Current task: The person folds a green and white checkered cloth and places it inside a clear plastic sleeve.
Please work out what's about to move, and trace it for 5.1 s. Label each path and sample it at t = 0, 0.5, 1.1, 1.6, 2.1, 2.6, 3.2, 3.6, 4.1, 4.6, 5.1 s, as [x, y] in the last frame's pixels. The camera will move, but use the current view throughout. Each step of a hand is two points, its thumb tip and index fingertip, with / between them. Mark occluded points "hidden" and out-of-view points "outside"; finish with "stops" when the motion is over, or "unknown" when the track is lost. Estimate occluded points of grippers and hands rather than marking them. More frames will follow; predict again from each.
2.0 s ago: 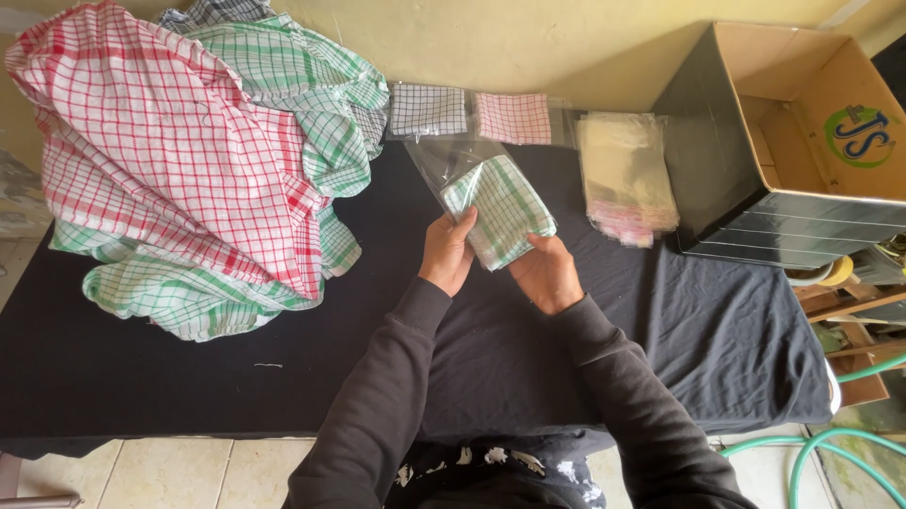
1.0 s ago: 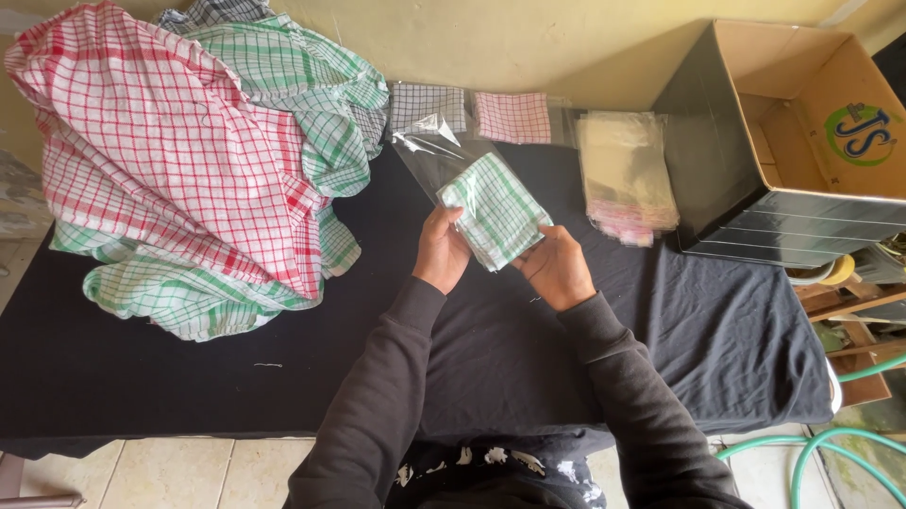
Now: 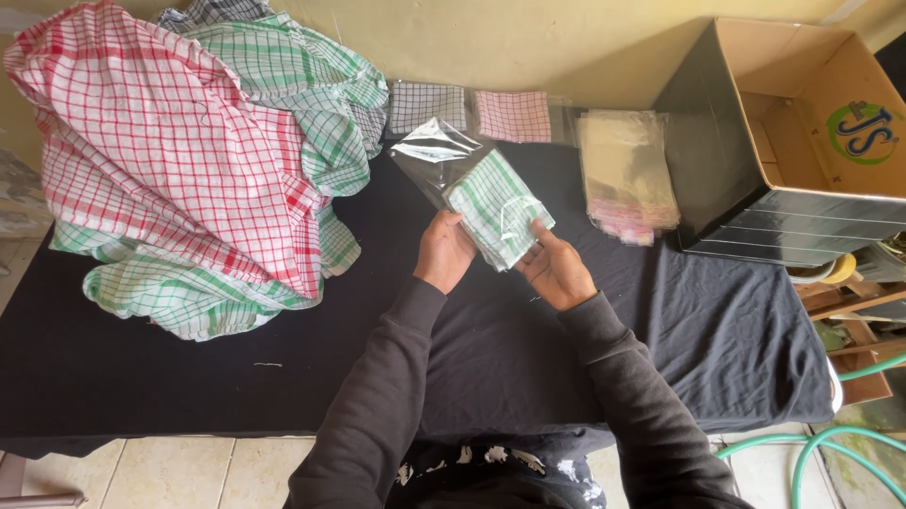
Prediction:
folded green and white checkered cloth: [500, 211] [501, 214] [517, 203] [475, 224] [473, 224] [467, 224] [476, 215] [471, 214] [501, 208] [509, 209] [508, 211]
clear plastic sleeve: [462, 178] [464, 182] [491, 181] [464, 195] [459, 201] [451, 203] [479, 212] [474, 219] [510, 225] stops
left hand: [467, 217]/[473, 186] [466, 224]/[474, 193] [454, 207]/[438, 183] [436, 191]/[462, 173] [435, 194]/[481, 174] [425, 188]/[470, 164] [451, 192]/[495, 178] [437, 192]/[484, 174] [466, 201]/[475, 196] [467, 198]/[466, 187] [482, 205]/[467, 179]
right hand: [534, 217]/[517, 227] [534, 220]/[517, 228] [536, 234]/[532, 210] [479, 255]/[460, 229] [472, 260]/[453, 238] [476, 255]/[464, 228] [478, 252]/[470, 220] [471, 261]/[462, 225] [521, 251]/[521, 213] [516, 228]/[519, 208] [508, 236]/[514, 219]

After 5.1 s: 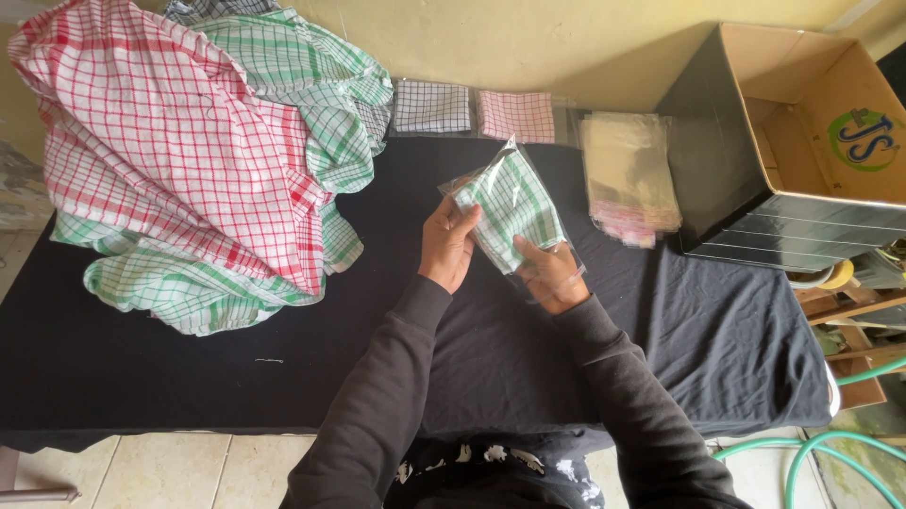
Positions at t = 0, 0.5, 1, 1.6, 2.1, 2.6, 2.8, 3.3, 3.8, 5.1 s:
folded green and white checkered cloth: [510, 209] [508, 211] [507, 213] [509, 214] [514, 212] [502, 236] [500, 229] [487, 202] [526, 210] [520, 220]
clear plastic sleeve: [514, 219] [512, 221] [512, 223] [518, 225] [524, 224] [521, 242] [520, 235] [508, 200] [548, 191] [520, 222]
left hand: [485, 204]/[469, 177] [475, 200]/[464, 186] [487, 206]/[474, 173] [484, 209]/[483, 192] [510, 227]/[504, 208] [482, 218]/[487, 216] [481, 217]/[482, 219] [460, 205]/[462, 201] [483, 222]/[488, 196] [494, 223]/[498, 212]
right hand: [509, 234]/[515, 218] [508, 230]/[510, 216] [508, 228]/[512, 217] [516, 229]/[520, 219] [517, 227]/[521, 213] [508, 244]/[511, 231] [512, 252]/[515, 237] [592, 208]/[586, 209] [571, 214]/[565, 204] [540, 224]/[543, 213]

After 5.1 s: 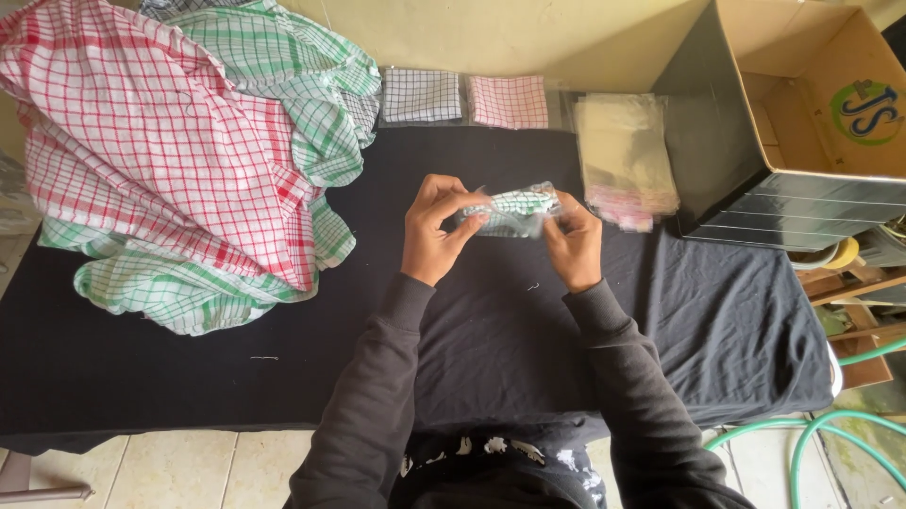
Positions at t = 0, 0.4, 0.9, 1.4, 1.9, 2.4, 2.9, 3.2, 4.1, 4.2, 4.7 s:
folded green and white checkered cloth: [512, 209] [486, 240] [499, 250] [496, 247] [506, 251] [486, 187] [570, 128] [618, 59] [587, 103] stops
clear plastic sleeve: [512, 211] [502, 253] [511, 261] [508, 255] [519, 252] [502, 177] [599, 110] [644, 55] [597, 103] stops
left hand: [486, 213]/[489, 201] [524, 289]/[520, 275] [506, 243]/[507, 215] [480, 222]/[462, 201] [494, 233]/[484, 216] [452, 178]/[454, 164] [442, 184]/[463, 187] [452, 190]/[470, 191] [459, 193]/[472, 198] [456, 195]/[463, 191] [358, 179]/[340, 158]
right hand: [534, 213]/[537, 201] [557, 215]/[525, 215] [533, 228]/[525, 204] [521, 242]/[531, 220] [534, 247]/[542, 224] [543, 219]/[536, 200] [596, 144]/[595, 143] [636, 85]/[636, 87] [528, 217]/[520, 197] stops

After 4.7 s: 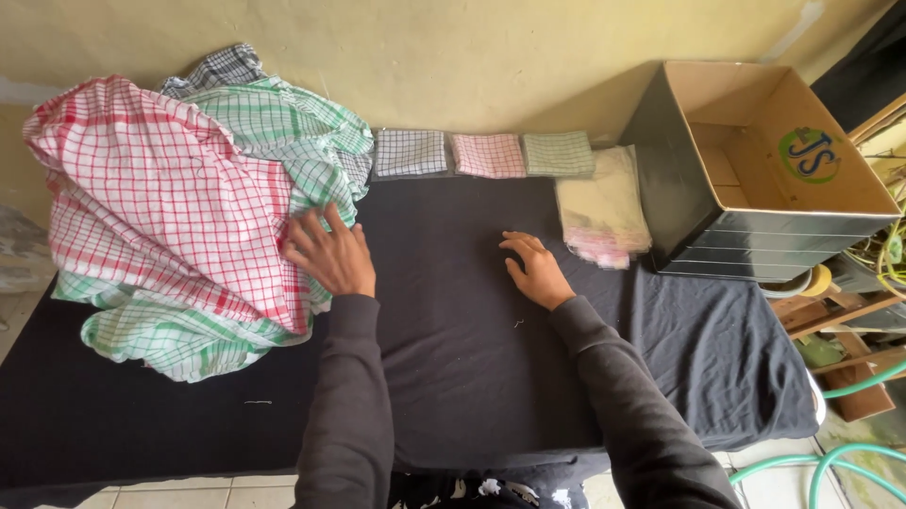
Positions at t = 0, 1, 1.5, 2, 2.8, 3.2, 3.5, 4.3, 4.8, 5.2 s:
green and white checkered cloth: [320, 188] [425, 251] [510, 293] [512, 302] [498, 306] [493, 277] [471, 265] [480, 277] [492, 337] [470, 349]
left hand: [350, 229]/[333, 211] [512, 231]/[511, 227] [511, 291]/[523, 277] [526, 254]/[524, 218] [496, 219]/[497, 228] [454, 196]/[444, 223] [373, 166]/[390, 184] [314, 222]/[312, 238] [284, 180]/[308, 170] [328, 215]/[335, 202]
right hand: [508, 261]/[501, 246] [518, 273]/[510, 276] [578, 240]/[564, 241] [541, 240]/[532, 241] [514, 286]/[529, 285] [544, 276]/[548, 272] [560, 272]/[560, 284] [666, 271]/[666, 277] [733, 194]/[732, 201] [611, 217]/[608, 204]

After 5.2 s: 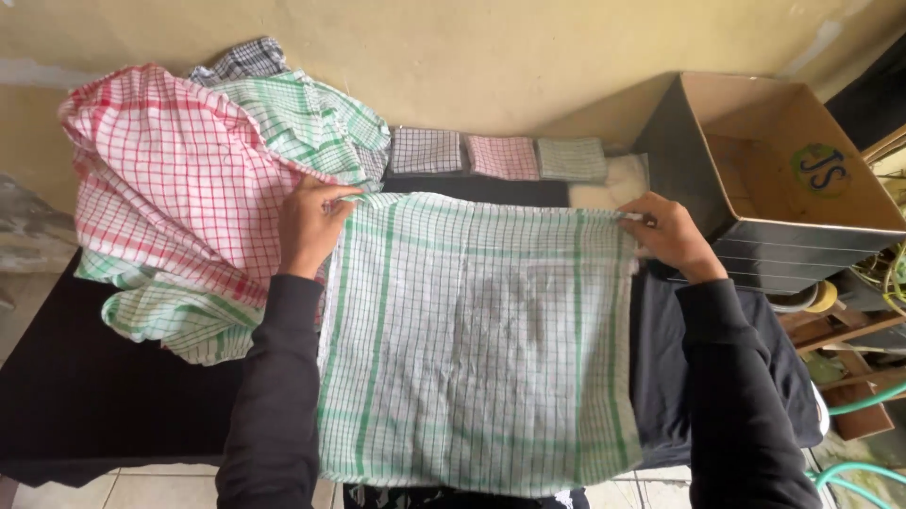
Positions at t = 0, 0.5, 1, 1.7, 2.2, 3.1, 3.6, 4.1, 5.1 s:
green and white checkered cloth: [481, 339] [482, 300] [478, 312] [478, 317] [478, 319] [476, 316] [491, 302] stops
left hand: [348, 203]/[356, 191] [356, 186]/[361, 177] [356, 254]/[358, 246] [354, 266]/[363, 259] [356, 296]/[352, 280] [382, 255]/[373, 243] [378, 242]/[358, 216] [370, 273]/[362, 261] [424, 292]/[422, 268]
right hand: [623, 218]/[621, 207] [624, 191]/[610, 185] [616, 271]/[610, 262] [600, 310]/[593, 301] [599, 312]/[602, 297] [589, 257]/[591, 248] [601, 239]/[611, 225] [607, 296]/[612, 275] [562, 317]/[556, 291]

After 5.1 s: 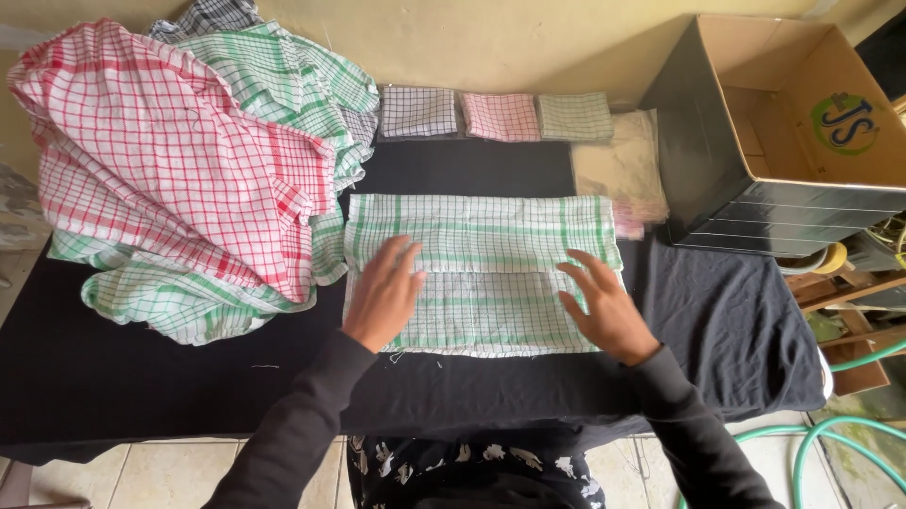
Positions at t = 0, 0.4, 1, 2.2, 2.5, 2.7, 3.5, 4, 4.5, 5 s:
green and white checkered cloth: [486, 274] [486, 274] [486, 274] [486, 277] [482, 262] [481, 258] [484, 241] [484, 232] stops
left hand: [420, 269]/[417, 244] [470, 230]/[464, 206] [406, 229]/[393, 201] [418, 337]/[412, 332] [422, 317]/[411, 297] [399, 293]/[396, 284] [361, 239]/[359, 233] [355, 203]/[353, 208] [356, 199]/[352, 206] [382, 196]/[383, 190]
right hand: [565, 291]/[559, 264] [495, 242]/[497, 210] [554, 240]/[559, 207] [596, 349]/[597, 342] [603, 306]/[600, 299] [596, 308]/[594, 289] [608, 240]/[614, 235] [611, 203]/[612, 199] [606, 198]/[607, 193] [587, 205]/[581, 194]

